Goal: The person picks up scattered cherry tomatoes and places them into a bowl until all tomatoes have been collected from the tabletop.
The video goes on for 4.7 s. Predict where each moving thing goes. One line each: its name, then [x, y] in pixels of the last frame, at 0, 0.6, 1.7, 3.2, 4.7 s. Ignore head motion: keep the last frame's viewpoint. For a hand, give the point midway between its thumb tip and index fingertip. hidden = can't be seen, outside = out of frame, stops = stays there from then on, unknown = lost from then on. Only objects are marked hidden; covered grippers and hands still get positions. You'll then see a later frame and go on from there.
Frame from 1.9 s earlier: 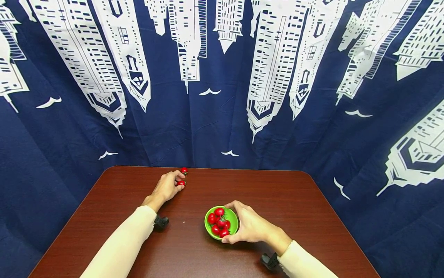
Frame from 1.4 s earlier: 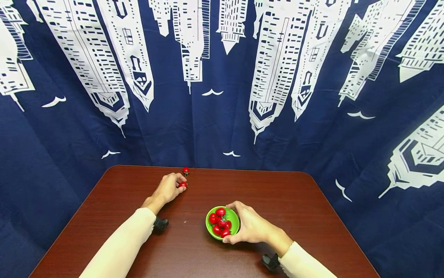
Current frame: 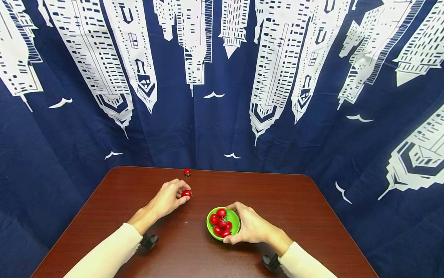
red cherry tomato: [187, 194] [200, 204] [216, 219] [216, 230] [216, 230]
left hand: [194, 195] [208, 206] [224, 221] [223, 217] [198, 181]

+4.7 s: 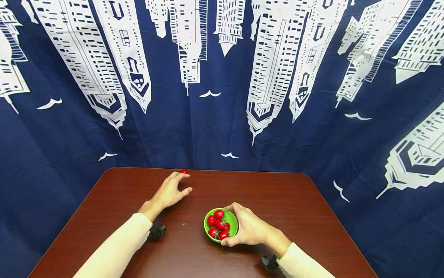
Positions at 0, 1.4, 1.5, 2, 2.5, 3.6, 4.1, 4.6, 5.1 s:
red cherry tomato: [184, 171] [183, 178] [184, 179] [183, 180] [187, 176] [202, 187] [212, 197] [221, 203] [227, 208]
left hand: [195, 181] [193, 180] [193, 181] [191, 181] [195, 177] [211, 189] [220, 198] [229, 206] [234, 211]

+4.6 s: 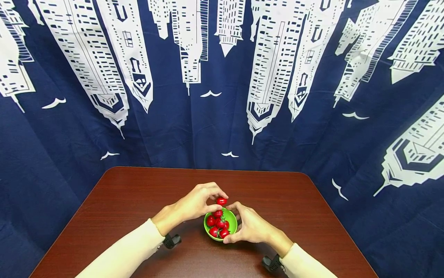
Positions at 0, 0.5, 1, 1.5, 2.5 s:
red cherry tomato: [221, 201] [228, 206] [228, 208] [230, 220] [230, 220]
left hand: [229, 204] [235, 208] [236, 210] [234, 207] [217, 205]

